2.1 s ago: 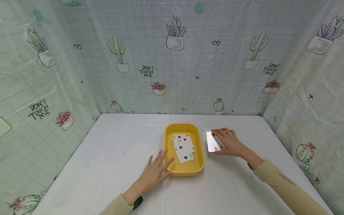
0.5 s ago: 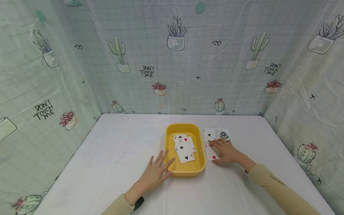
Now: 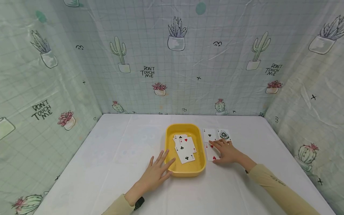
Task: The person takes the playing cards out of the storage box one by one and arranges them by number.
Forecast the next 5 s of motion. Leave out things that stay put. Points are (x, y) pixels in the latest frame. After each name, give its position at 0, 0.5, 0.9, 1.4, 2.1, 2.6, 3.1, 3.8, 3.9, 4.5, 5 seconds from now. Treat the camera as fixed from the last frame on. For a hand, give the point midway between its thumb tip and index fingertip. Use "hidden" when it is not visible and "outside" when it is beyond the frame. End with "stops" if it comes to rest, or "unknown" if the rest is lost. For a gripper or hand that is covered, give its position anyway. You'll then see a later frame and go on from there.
right hand: (210, 152) (210, 152) (211, 152) (210, 151) (208, 141) (199, 141) (189, 149) (181, 156) stops

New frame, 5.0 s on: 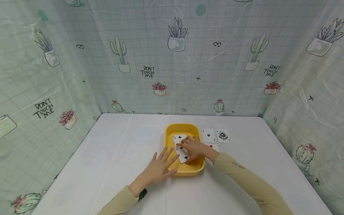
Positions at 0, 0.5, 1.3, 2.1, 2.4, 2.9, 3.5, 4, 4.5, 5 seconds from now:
two of clubs card: (184, 153) (183, 152) (185, 149) (194, 142) (200, 141) (209, 143) (220, 147) (227, 150) stops
right hand: (179, 154) (179, 153) (182, 150) (191, 143) (196, 143) (206, 145) (217, 148) (223, 151) (226, 152) (226, 152)

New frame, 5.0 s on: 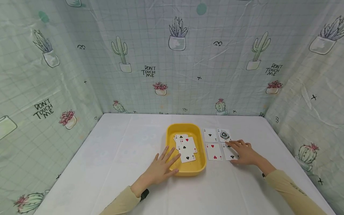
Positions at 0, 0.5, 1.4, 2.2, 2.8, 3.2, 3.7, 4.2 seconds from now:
right hand: (228, 153) (226, 153) (226, 153) (223, 148) (215, 144) (209, 142) (202, 139) (195, 141)

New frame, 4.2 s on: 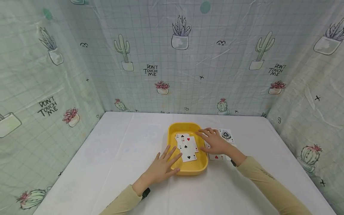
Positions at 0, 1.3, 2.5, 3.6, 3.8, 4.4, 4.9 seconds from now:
two of spades card: (188, 152) (188, 152) (187, 152) (190, 144) (192, 143) (201, 138) (210, 141)
right hand: (197, 141) (186, 151) (184, 152) (187, 145) (189, 143) (198, 139) (207, 141)

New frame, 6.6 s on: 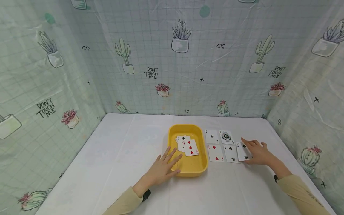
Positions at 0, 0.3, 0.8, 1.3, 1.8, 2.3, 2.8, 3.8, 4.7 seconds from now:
right hand: (242, 151) (244, 152) (245, 153) (245, 155) (244, 155) (241, 150) (225, 142) (196, 142) (187, 144)

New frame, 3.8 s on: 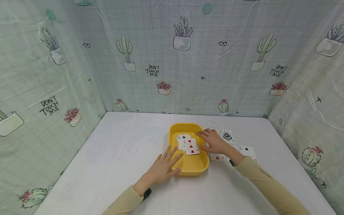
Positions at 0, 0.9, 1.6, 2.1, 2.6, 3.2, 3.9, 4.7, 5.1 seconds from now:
three of hearts card: (191, 146) (191, 146) (192, 147) (191, 146) (191, 143) (202, 141) (217, 151) (221, 166) (220, 172)
right hand: (197, 141) (187, 143) (185, 147) (185, 148) (184, 144) (196, 142) (211, 151) (213, 166) (212, 172)

